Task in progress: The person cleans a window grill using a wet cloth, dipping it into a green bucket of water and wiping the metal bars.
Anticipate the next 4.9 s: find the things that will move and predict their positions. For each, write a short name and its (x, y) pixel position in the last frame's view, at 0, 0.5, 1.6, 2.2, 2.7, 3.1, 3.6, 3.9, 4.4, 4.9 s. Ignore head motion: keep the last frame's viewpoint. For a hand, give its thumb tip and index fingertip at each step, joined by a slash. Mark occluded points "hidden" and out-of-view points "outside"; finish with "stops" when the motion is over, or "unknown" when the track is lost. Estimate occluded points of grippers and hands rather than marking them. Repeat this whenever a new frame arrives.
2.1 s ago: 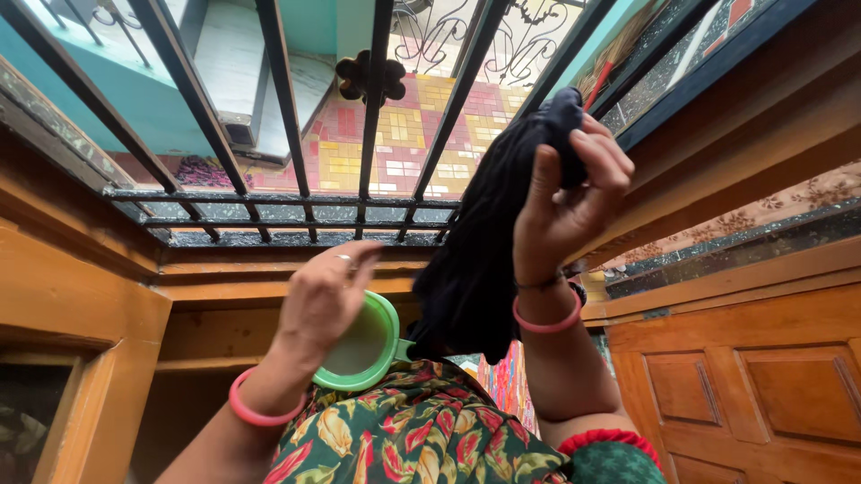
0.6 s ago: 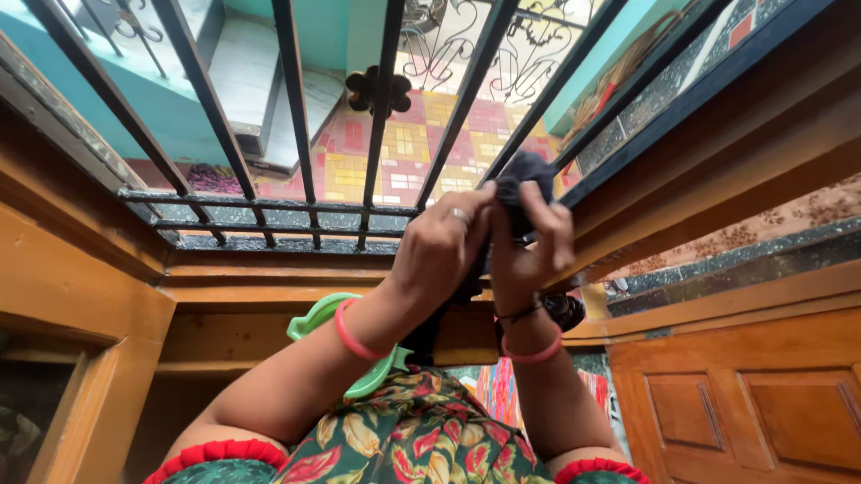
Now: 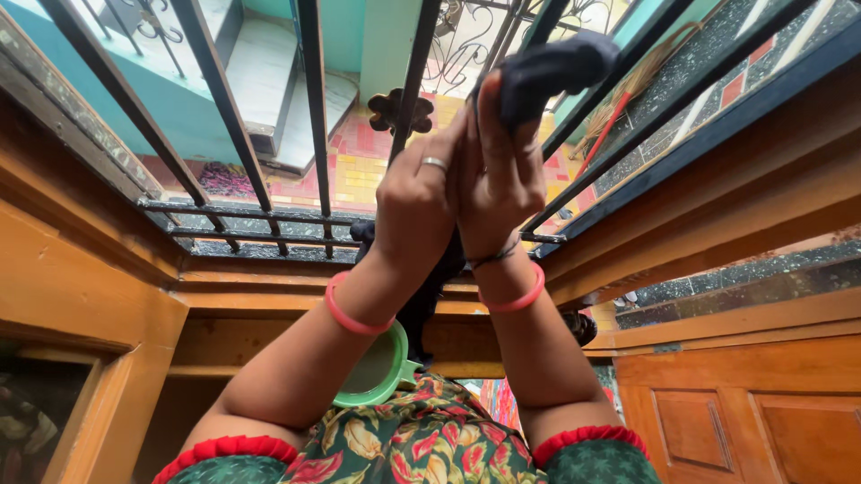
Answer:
dark navy cloth: (518, 101) (455, 219) (455, 224) (430, 215) (403, 210) (406, 239) (413, 257) (393, 231) (399, 241) (396, 242)
left hand: (453, 154)/(461, 112) (427, 223)/(425, 210) (422, 241)/(415, 203) (418, 205)/(403, 191) (390, 152)/(373, 109) (388, 169)/(392, 123) (413, 157)/(382, 117) (386, 141)/(375, 118) (388, 153)/(367, 96) (395, 143)/(388, 103)
right hand: (477, 111)/(495, 83) (458, 206)/(514, 187) (510, 214)/(536, 177) (477, 214)/(482, 187) (442, 182)/(449, 157) (441, 146)/(458, 113) (435, 149)/(452, 112) (427, 154)/(448, 131) (425, 148)/(445, 130) (424, 154)/(443, 137)

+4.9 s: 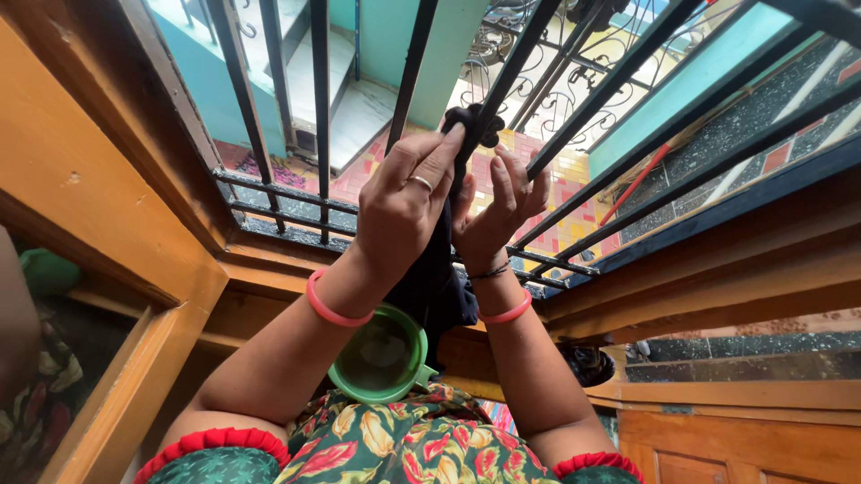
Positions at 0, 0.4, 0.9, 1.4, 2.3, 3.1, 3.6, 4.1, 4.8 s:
dark navy cloth: (439, 255) (440, 262) (443, 280) (442, 269) (446, 279) (448, 265) (444, 262) (443, 255) (447, 254)
left hand: (453, 163)/(457, 126) (459, 164)/(463, 119) (458, 175)/(456, 124) (456, 178)/(452, 137) (461, 168)/(464, 128) (458, 202)/(475, 174) (447, 182)/(449, 150) (446, 177)/(445, 145) (449, 174)/(445, 144)
right hand: (474, 176)/(498, 163) (472, 175)/(496, 162) (475, 177)/(499, 167) (470, 177)/(495, 166) (476, 178)/(493, 172) (459, 214)/(488, 175) (470, 185)/(478, 151) (473, 195)/(474, 170) (492, 176)/(497, 148)

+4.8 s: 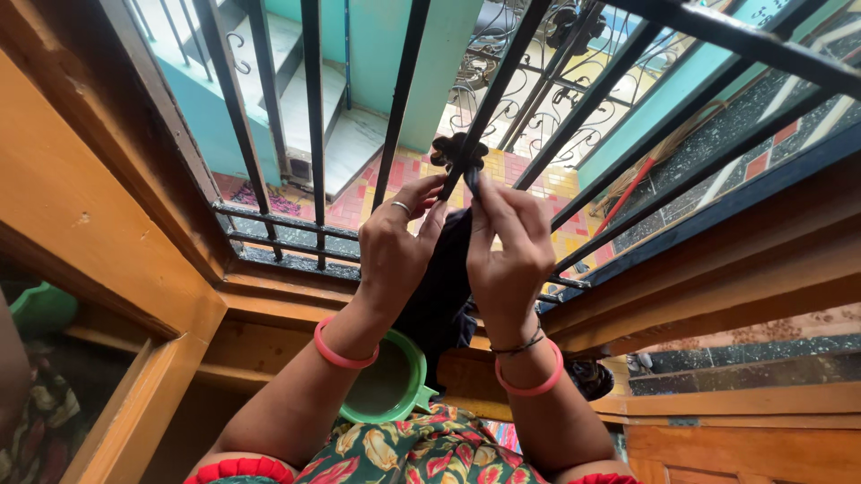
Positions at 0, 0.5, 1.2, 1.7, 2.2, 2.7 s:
left hand: (443, 200)/(438, 173) (436, 200)/(433, 172) (439, 202)/(438, 176) (439, 203)/(439, 178) (437, 201)/(437, 177) (436, 206)/(436, 191)
right hand: (483, 201)/(486, 176) (483, 194)/(494, 175) (482, 177)/(485, 155) (469, 173)/(480, 157) (493, 173)/(507, 146) (467, 207)/(478, 182)

